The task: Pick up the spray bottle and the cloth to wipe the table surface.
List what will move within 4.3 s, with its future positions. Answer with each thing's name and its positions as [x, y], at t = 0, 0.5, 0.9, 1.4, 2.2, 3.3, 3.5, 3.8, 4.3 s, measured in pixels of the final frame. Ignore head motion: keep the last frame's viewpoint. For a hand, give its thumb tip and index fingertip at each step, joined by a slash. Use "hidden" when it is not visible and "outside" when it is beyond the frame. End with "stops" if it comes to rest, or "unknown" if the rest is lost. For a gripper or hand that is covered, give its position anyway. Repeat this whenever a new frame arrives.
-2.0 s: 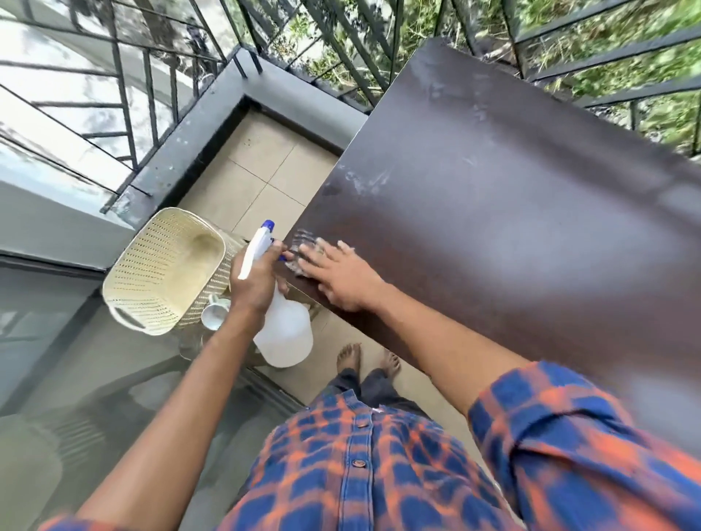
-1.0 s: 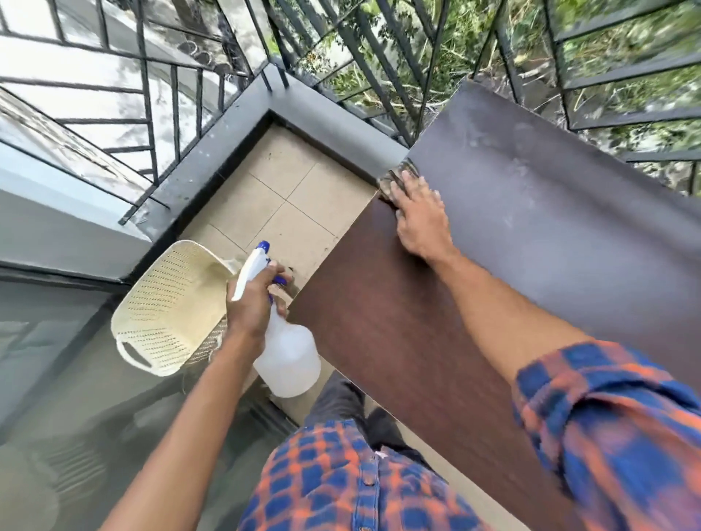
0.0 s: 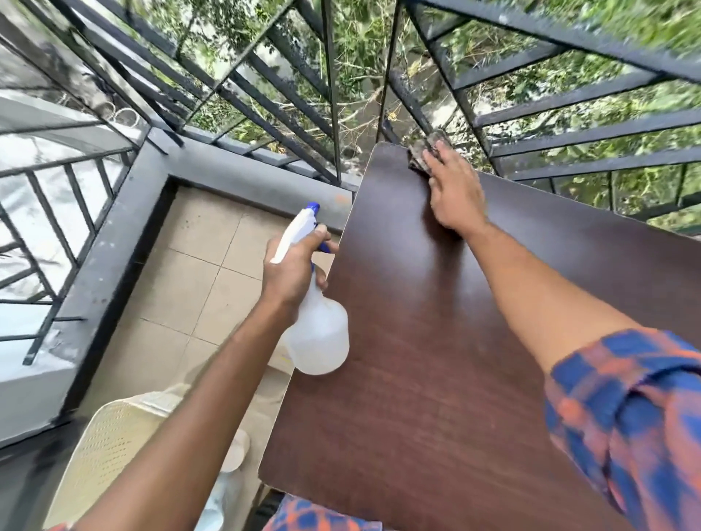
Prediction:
white spray bottle with blue nozzle: [311, 303] [333, 324] [351, 336] [354, 296] [368, 283] outside outside outside outside
brown checked cloth: [427, 153] [382, 285] [495, 242] [586, 229] [501, 212] [539, 381] [350, 466] [546, 504] [471, 490]
left hand: [325, 230]/[330, 239] [352, 255]/[357, 263] [376, 268]/[380, 279] [376, 230]/[382, 240] [390, 216]/[394, 226] [377, 456]/[377, 458] [393, 505]/[392, 500] outside outside
right hand: [435, 184]/[428, 153] [400, 324]/[382, 294] [475, 271]/[485, 237] [555, 249]/[583, 224] [496, 243]/[499, 213] [500, 405]/[524, 376] [365, 506]/[341, 473] outside/[535, 508] outside/[462, 507]

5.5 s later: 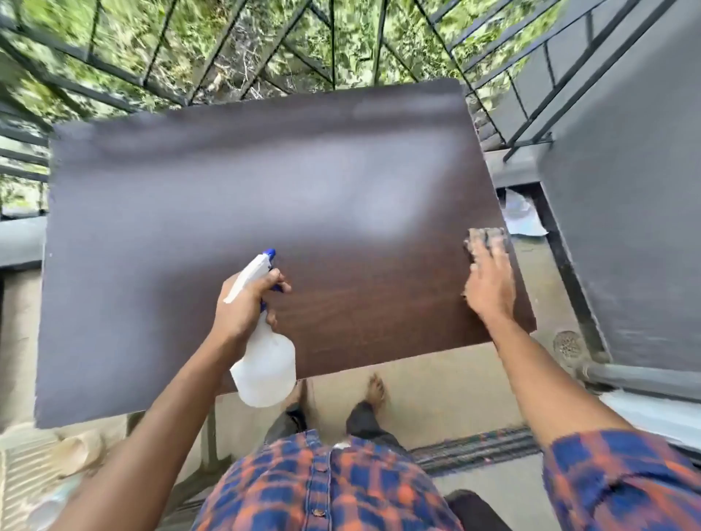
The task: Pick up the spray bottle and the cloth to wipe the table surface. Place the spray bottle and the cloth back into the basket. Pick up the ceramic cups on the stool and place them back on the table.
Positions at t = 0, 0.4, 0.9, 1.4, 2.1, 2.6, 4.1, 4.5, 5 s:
white spray bottle with blue nozzle: [262, 338] [336, 341] [352, 354] [250, 403] outside outside outside outside outside
brown checked cloth: [485, 244] [411, 317] [514, 301] [381, 332] [38, 408] [94, 429] [2, 468] stops
left hand: [276, 272]/[281, 281] [357, 278]/[361, 281] [374, 290]/[375, 300] [261, 333]/[268, 345] outside outside outside outside [83, 498]/[44, 506]
right hand: [477, 270]/[480, 238] [424, 363]/[412, 326] [512, 333]/[507, 308] [378, 376]/[372, 345] [62, 434]/[32, 430] [102, 418]/[89, 437] outside [36, 447]/[31, 438] [84, 465]/[67, 439]

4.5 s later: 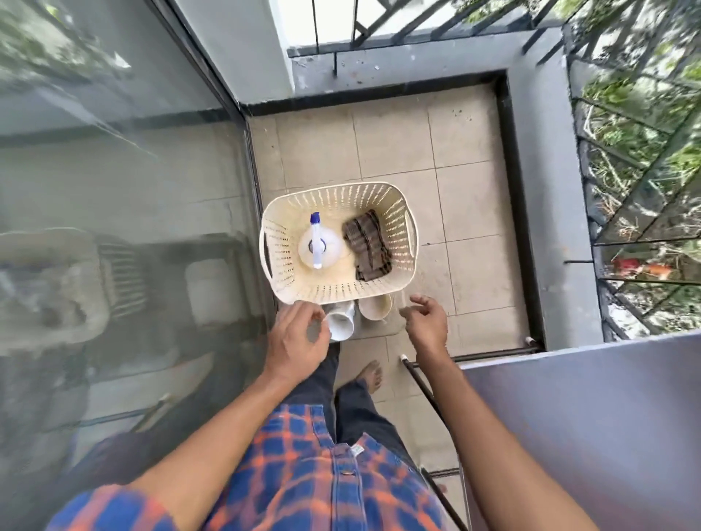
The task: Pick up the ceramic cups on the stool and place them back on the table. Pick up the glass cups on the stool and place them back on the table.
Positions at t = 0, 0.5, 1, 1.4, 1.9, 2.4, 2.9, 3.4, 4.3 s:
white ceramic cup with handle: [340, 323] [340, 323] [342, 339] [407, 356] [606, 413] outside outside outside outside
beige ceramic cup: [375, 307] [373, 302] [383, 306] [470, 369] outside outside outside stops
left hand: [322, 323]/[319, 319] [348, 348]/[341, 309] [345, 355]/[338, 322] [427, 379]/[399, 328] [623, 451]/[597, 381] outside outside [673, 399]/[696, 373] [280, 349]/[284, 342]
right hand: [402, 311]/[408, 299] [367, 324]/[385, 291] [368, 316]/[397, 299] [457, 398]/[485, 347] outside outside outside outside [399, 378]/[391, 364]

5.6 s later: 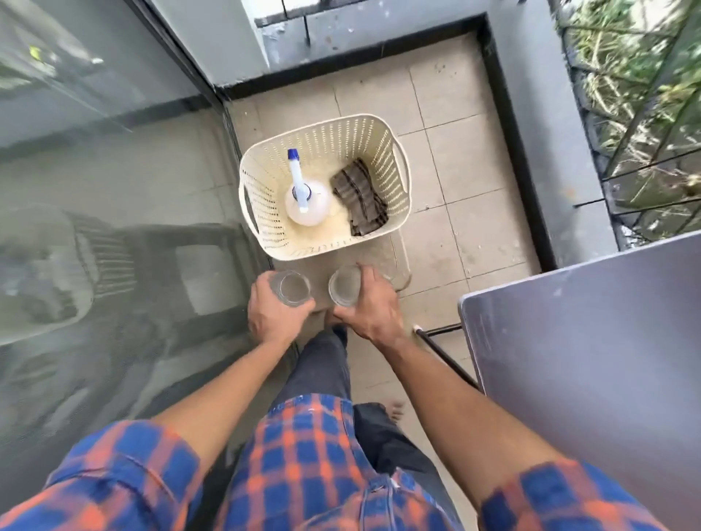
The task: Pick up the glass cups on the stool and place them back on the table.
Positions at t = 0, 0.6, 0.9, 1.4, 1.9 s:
clear glass cup: [290, 289] [434, 357] [697, 457] outside outside
clear glass cup: [347, 286] [642, 521] outside outside outside
left hand: [313, 300]/[275, 276] [464, 367]/[395, 316] [696, 484]/[699, 406] outside outside
right hand: [334, 307]/[360, 265] [567, 502]/[659, 441] outside outside outside

